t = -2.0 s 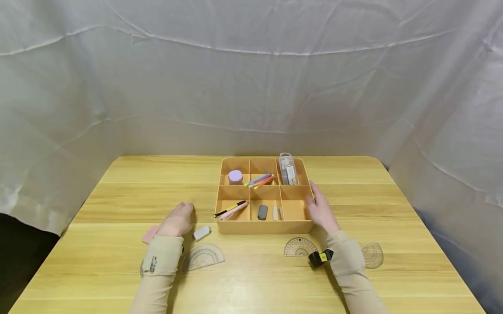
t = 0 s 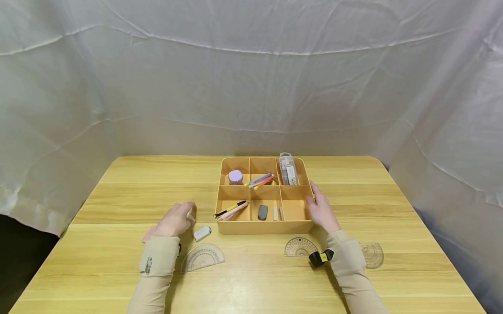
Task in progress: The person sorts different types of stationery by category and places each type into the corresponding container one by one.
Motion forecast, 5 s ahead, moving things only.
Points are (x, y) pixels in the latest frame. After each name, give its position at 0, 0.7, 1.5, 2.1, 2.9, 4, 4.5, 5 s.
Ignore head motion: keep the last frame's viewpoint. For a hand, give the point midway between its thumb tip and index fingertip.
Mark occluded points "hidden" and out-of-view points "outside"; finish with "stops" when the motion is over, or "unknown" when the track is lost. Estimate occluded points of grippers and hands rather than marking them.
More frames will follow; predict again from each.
small white rectangular eraser: (190, 216) (191, 211) (196, 200) (208, 197) (234, 200) hidden hidden hidden
left hand: (193, 215) (191, 212) (199, 200) (213, 195) (239, 200) (269, 209) stops

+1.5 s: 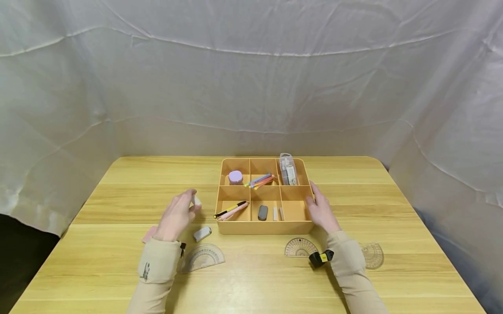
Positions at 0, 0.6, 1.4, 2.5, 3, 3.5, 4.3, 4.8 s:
small white rectangular eraser: (196, 201) (209, 197) (234, 201) hidden hidden hidden (270, 215) (270, 215)
left hand: (199, 201) (213, 195) (239, 201) (269, 209) (270, 210) (271, 211) (210, 200) (199, 221)

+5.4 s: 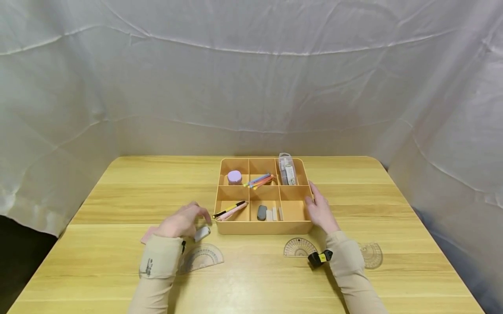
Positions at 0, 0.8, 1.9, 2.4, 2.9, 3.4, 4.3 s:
light gray eraser with dark end: (202, 233) (202, 233) (202, 227) (202, 225) (202, 226) (202, 222) (206, 205)
left hand: (203, 233) (200, 235) (208, 228) (207, 226) (206, 226) (205, 221) (210, 200)

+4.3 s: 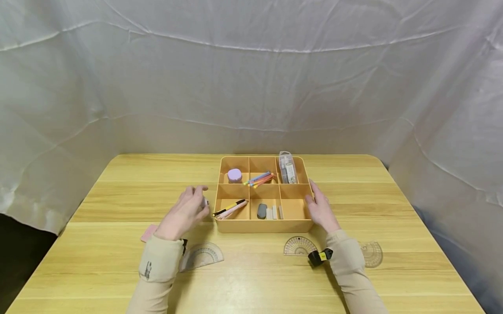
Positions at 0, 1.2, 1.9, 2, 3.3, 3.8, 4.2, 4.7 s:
light gray eraser with dark end: (206, 203) (244, 210) hidden hidden (255, 212) stops
pink eraser: (149, 233) (149, 233) (149, 233) (149, 233) hidden hidden hidden (184, 214)
left hand: (210, 199) (250, 209) (263, 206) (264, 205) (205, 201) (161, 223) (165, 225) (192, 216)

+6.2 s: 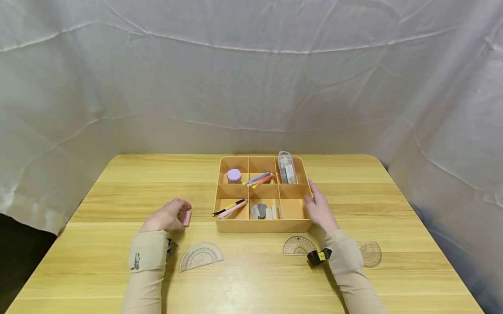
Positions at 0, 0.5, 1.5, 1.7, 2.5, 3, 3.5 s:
pink eraser: (186, 217) (189, 210) (204, 187) (210, 187) (250, 198) hidden hidden
left hand: (187, 220) (194, 213) (208, 187) (214, 187) (253, 198) (267, 199) unknown

